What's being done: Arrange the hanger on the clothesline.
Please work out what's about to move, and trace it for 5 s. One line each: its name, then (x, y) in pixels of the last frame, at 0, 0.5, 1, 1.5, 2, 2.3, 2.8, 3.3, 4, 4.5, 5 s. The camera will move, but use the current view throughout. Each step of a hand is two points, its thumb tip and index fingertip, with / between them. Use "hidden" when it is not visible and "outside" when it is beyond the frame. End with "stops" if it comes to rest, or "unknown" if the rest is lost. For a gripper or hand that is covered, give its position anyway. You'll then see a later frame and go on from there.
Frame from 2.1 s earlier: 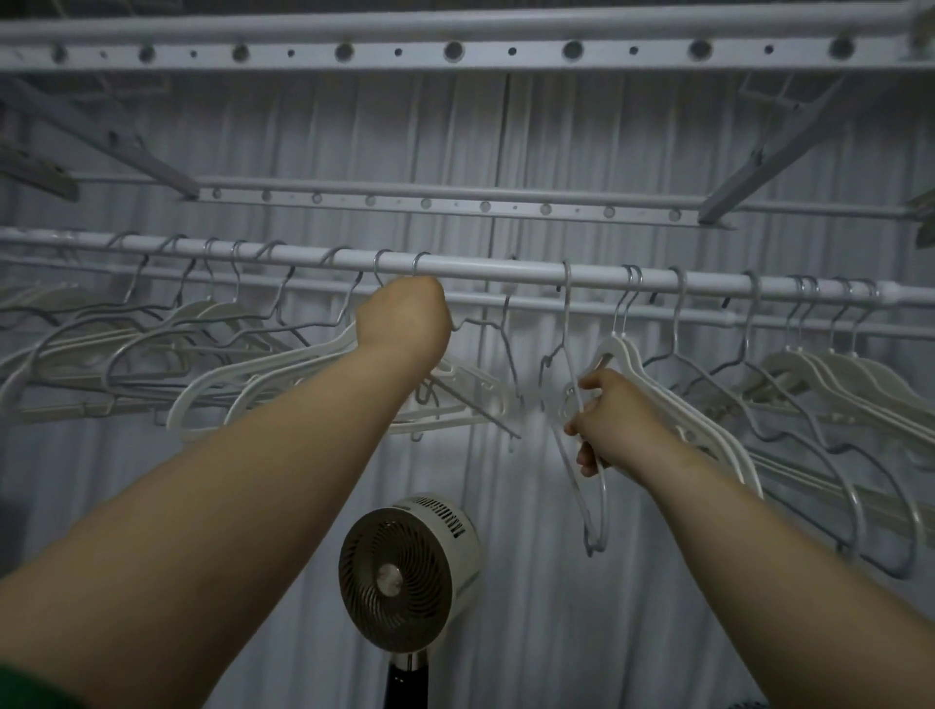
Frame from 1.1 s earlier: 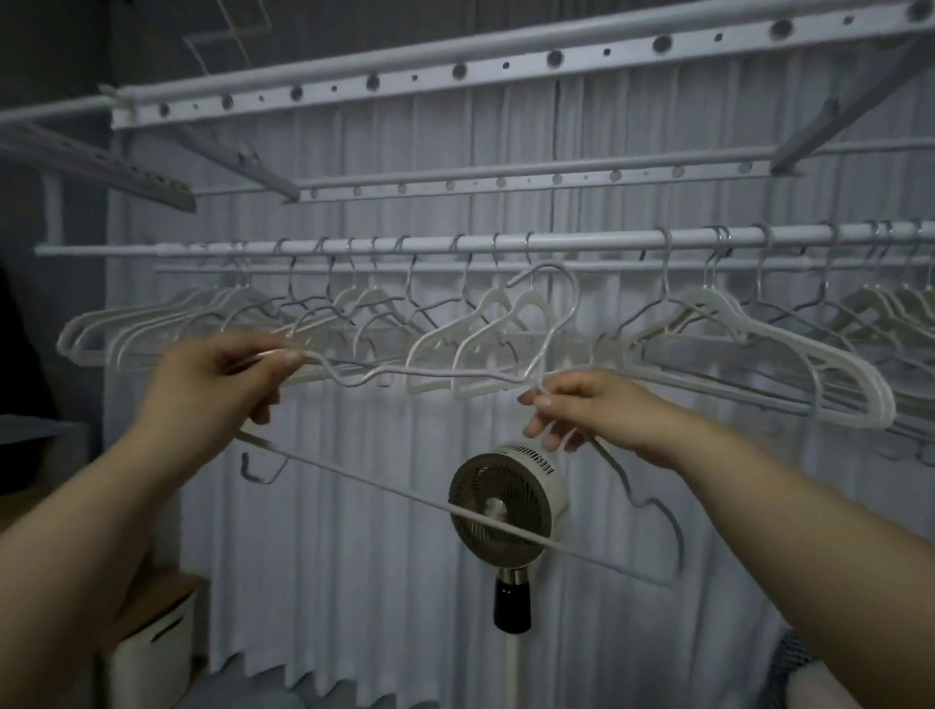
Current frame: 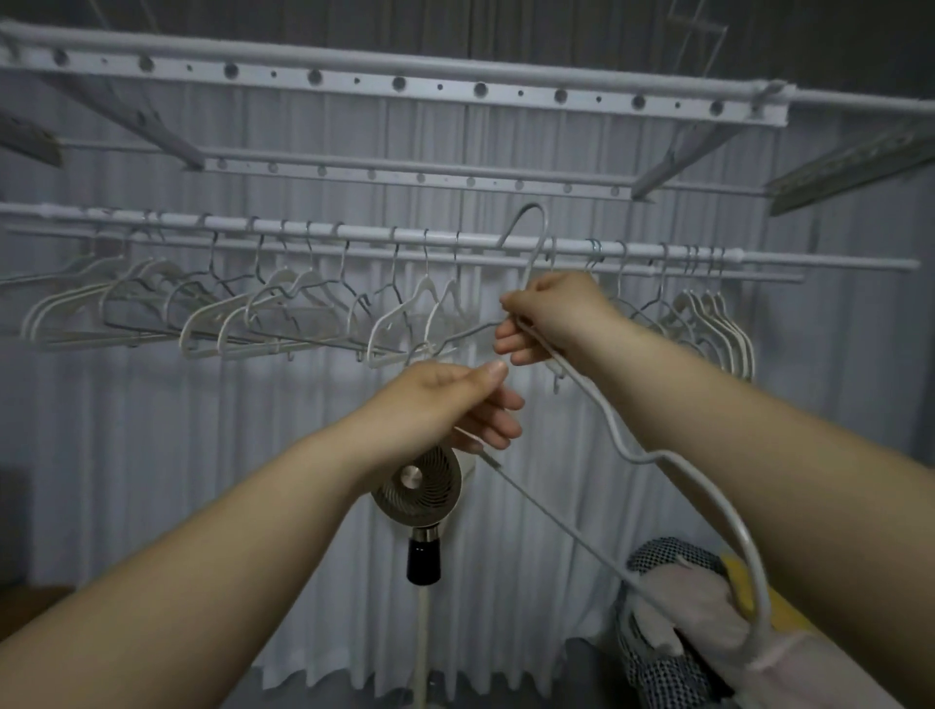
gray wire hanger: (562, 325) (562, 325) (562, 325) (562, 325) (575, 333) (588, 329) (584, 339) (575, 341) (550, 335) stops
gray wire hanger: (562, 439) (491, 448) (336, 368) (454, 311) (506, 332) (517, 328) (503, 328) (506, 338) (501, 329) stops
left hand: (504, 359)/(524, 409) (504, 394)/(503, 406) (326, 330)/(362, 333) (424, 270)/(458, 274) (499, 298)/(499, 302) (510, 299)/(508, 306) (494, 303)/(484, 303) (498, 316)/(499, 324) (384, 282)/(382, 267) (362, 301)/(364, 314) (342, 260)/(349, 283)
right hand: (500, 298)/(510, 311) (459, 280)/(467, 294) (478, 290)/(470, 286) (547, 341)/(566, 326) (580, 353)/(575, 320) (598, 332)/(587, 316) (600, 338)/(585, 337) (584, 338)/(580, 324) (460, 280)/(453, 271) (418, 316)/(429, 299) (468, 311)/(462, 302)

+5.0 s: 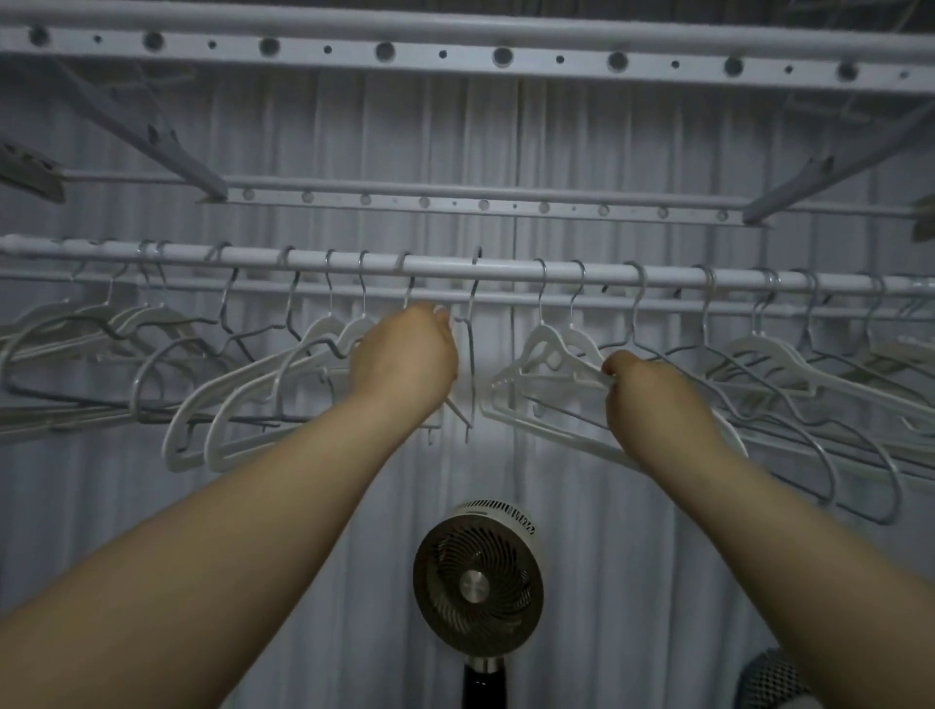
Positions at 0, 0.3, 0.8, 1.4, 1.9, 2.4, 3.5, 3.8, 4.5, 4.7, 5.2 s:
gray wire hanger: (446, 373) (447, 372) (447, 422) (393, 460) (601, 398) (544, 458) (457, 396) (464, 398) (485, 411) (480, 405) (505, 401)
white plastic hanger: (614, 392) (628, 391) (638, 394) (679, 413) (679, 413) hidden (603, 395) (603, 395) (621, 394) stops
white plastic hanger: (570, 392) (601, 391) (606, 393) (665, 419) (665, 419) hidden (590, 395) stops
left hand: (434, 301)/(435, 335) (440, 324)/(440, 327) (389, 319)/(414, 346) (15, 167)/(14, 206) (349, 209)/(340, 201) (564, 308)/(573, 389) (475, 355)/(489, 364) (474, 371)/(482, 373) (373, 360)/(334, 312) (335, 369)/(296, 328) (316, 366)/(294, 370)
right hand: (629, 378)/(608, 362) (675, 385)/(649, 368) (637, 416)/(628, 386) (443, 371)/(428, 377) (576, 212)/(578, 209) (519, 287)/(531, 311) (641, 390)/(621, 374) (648, 378)/(621, 364) (476, 349)/(504, 330) (466, 388)/(487, 354) (531, 395)/(519, 371)

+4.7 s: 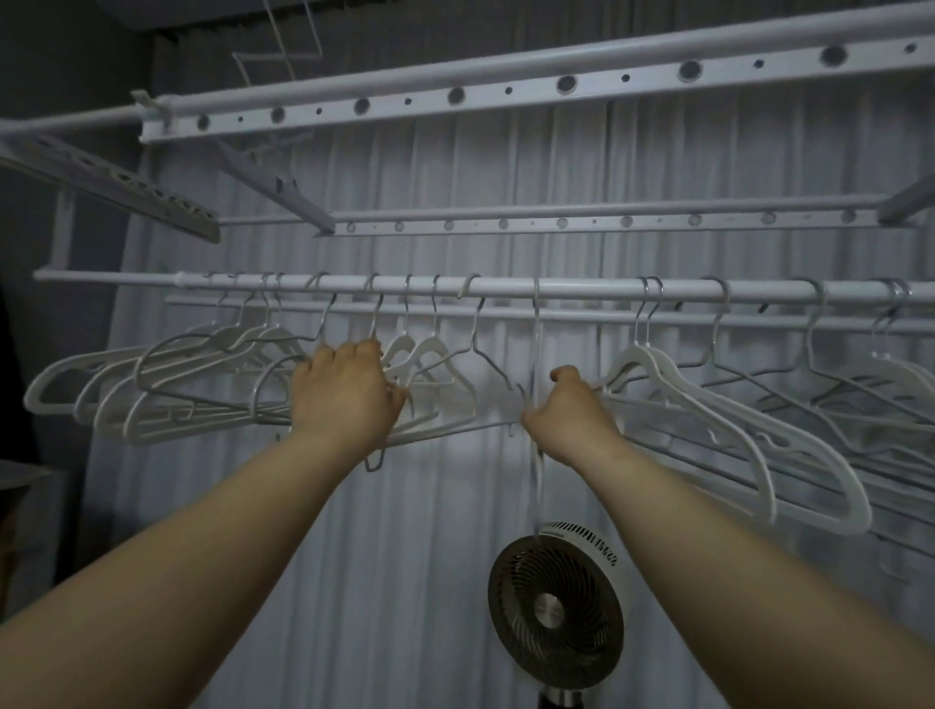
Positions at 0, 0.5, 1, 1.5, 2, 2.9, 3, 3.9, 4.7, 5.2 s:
gray wire hanger: (538, 424) (565, 421) (587, 423) (567, 423) (551, 415) (551, 415) (551, 415) (551, 415) (528, 436) (568, 419)
gray wire hanger: (446, 398) (441, 398) (465, 386) (463, 443) (357, 479) (612, 638) (595, 657) (408, 568) (398, 445) (461, 411)
left hand: (403, 384)/(373, 347) (388, 381)/(372, 384) (410, 337)/(414, 348) (405, 369)/(409, 392) (185, 346)/(181, 361) (301, 459)/(320, 458) (360, 510)/(362, 558) (432, 534)/(404, 567) (390, 408)/(387, 432) (458, 368)/(454, 389)
right hand: (524, 406)/(549, 373) (592, 416)/(582, 392) (617, 419)/(604, 390) (593, 423)/(589, 392) (454, 416)/(463, 401) (535, 411)/(488, 367) (538, 396)/(520, 365) (409, 356)/(398, 363) (515, 433)/(542, 384) (606, 429)/(591, 388)

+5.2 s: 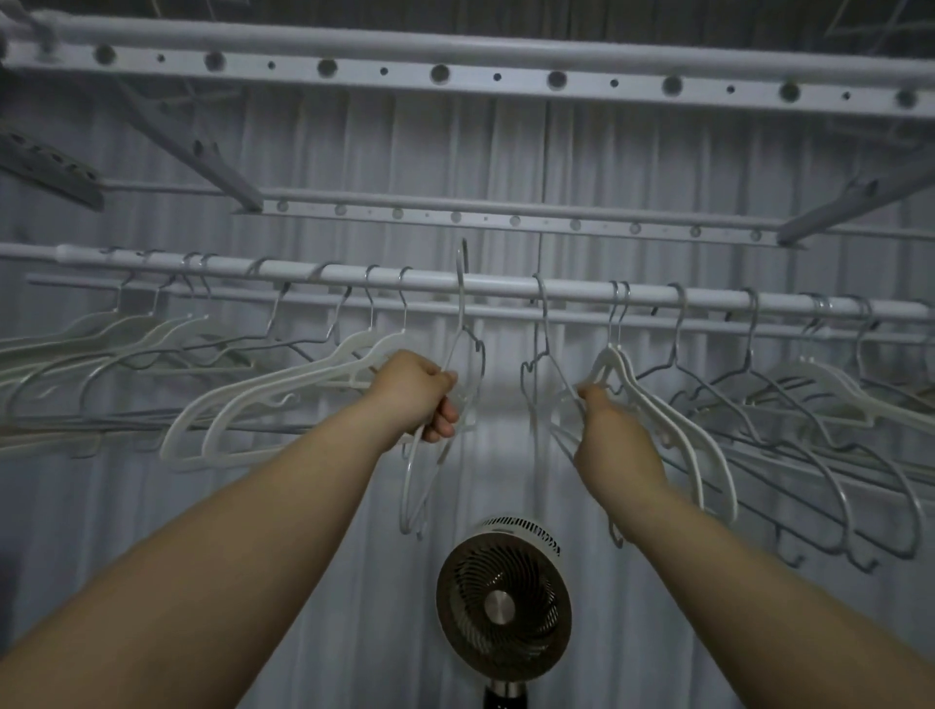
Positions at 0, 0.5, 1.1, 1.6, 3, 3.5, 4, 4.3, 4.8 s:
gray wire hanger: (446, 417) (463, 436) (501, 412) stops
gray wire hanger: (248, 380) (248, 380) (248, 380) (248, 380) (301, 386) (236, 503) (84, 570) outside hidden
white plastic hanger: (336, 398) (336, 398) (377, 419) (370, 412) (444, 414) (431, 400) (400, 422) (400, 422) hidden
white plastic hanger: (292, 398) (292, 398) (337, 397) (343, 405) (430, 414) (414, 400) (386, 420) (386, 420) hidden
left hand: (452, 372)/(454, 396) (478, 383)/(480, 408) (380, 340)/(385, 336) (197, 362)/(187, 328) (259, 316)/(268, 320) (188, 338)/(179, 358) outside outside unknown
right hand: (604, 434)/(583, 392) (626, 437)/(598, 401) (547, 375)/(543, 326) (283, 358)/(340, 321) (456, 400)/(451, 374) (402, 415)/(418, 388) (267, 466)/(252, 491) (74, 558)/outside outside

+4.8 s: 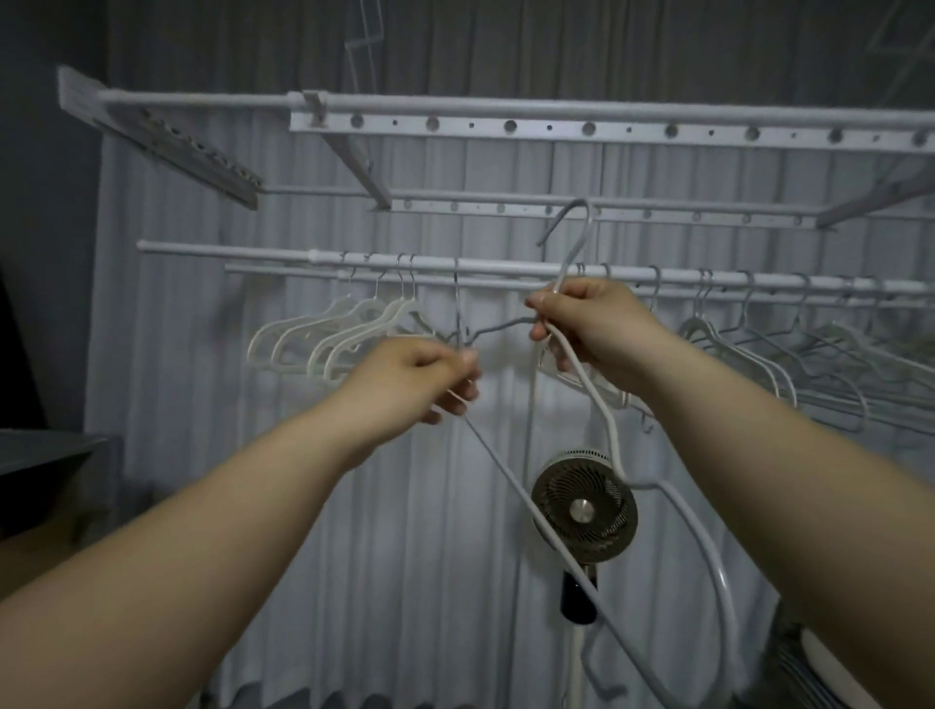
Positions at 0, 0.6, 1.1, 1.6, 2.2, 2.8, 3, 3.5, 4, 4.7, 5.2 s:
gray wire hanger: (577, 468) (469, 420) (393, 453) (501, 408) (548, 357) (543, 361) (535, 367) (544, 363) (519, 361) (529, 361) (532, 358)
gray wire hanger: (459, 351) (459, 351) (459, 351) (459, 351) (459, 351) (459, 351) (459, 351) (459, 351) (440, 344) (444, 340) (461, 441)
white plastic hanger: hidden hidden (586, 346) (589, 346) (595, 355) stops
white plastic hanger: hidden hidden (574, 346) (580, 346) (585, 355) stops
left hand: (474, 349)/(481, 376) (498, 395)/(503, 408) (395, 387)/(419, 406) (502, 368)/(514, 386) (535, 328)/(547, 338) (527, 342)/(539, 350) (528, 330)/(527, 355) (462, 332)/(436, 313) (404, 336)/(405, 342) (421, 322)/(421, 318) (409, 379)/(405, 396)
right hand: (524, 296)/(530, 309) (481, 291)/(491, 313) (575, 375)/(549, 358) (590, 386)/(567, 368) (624, 368)/(605, 347) (627, 361)/(613, 344) (619, 358)/(608, 340) (528, 326)/(537, 302) (537, 366)/(530, 347) (553, 366)/(540, 341) (525, 370)/(527, 357)

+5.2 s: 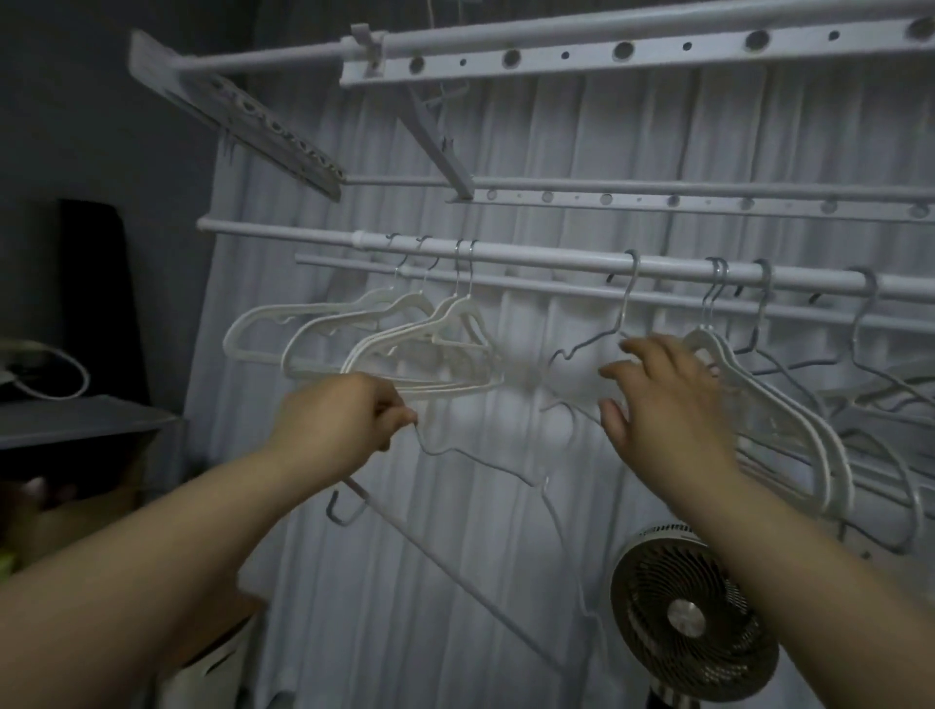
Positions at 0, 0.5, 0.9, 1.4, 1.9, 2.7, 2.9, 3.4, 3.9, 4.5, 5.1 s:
gray wire hanger: (628, 402) (628, 402) (628, 402) (628, 402) (628, 402) (621, 401) (621, 400) (629, 396) (603, 391) stops
gray wire hanger: (475, 519) (317, 523) (155, 645) outside (240, 552) (495, 384) (508, 374) (515, 388) (513, 375) stops
white plastic hanger: (431, 351) (431, 351) (431, 351) (431, 351) (431, 351) (431, 351) (431, 351) (431, 351) (412, 345) (442, 364) (485, 369)
white plastic hanger: (413, 348) (413, 348) (413, 348) (413, 348) (413, 348) (413, 348) (413, 348) (413, 348) (391, 344) (432, 359) (480, 369)
white plastic hanger: (373, 339) (373, 339) (373, 339) (373, 339) (373, 339) (373, 339) (373, 339) (373, 339) (373, 339) (353, 337) (367, 340)
left hand: (416, 402)/(409, 427) (84, 353)/(50, 397) outside (92, 341)/(90, 384) (319, 469)/(281, 513) (513, 338)/(518, 354) (525, 330)/(524, 336) (533, 349)/(533, 365) (470, 308)/(467, 307) (320, 311)/(320, 290) (320, 328)/(318, 339)
right hand: (609, 412)/(615, 391) (465, 419)/(460, 443) (317, 512)/(270, 544) (380, 318)/(344, 325) (376, 318)/(379, 339) (647, 387)/(642, 361) (651, 378)/(645, 351) (669, 374)/(652, 360) (569, 340)/(577, 306) (365, 319)/(427, 295) (462, 356)/(478, 330)

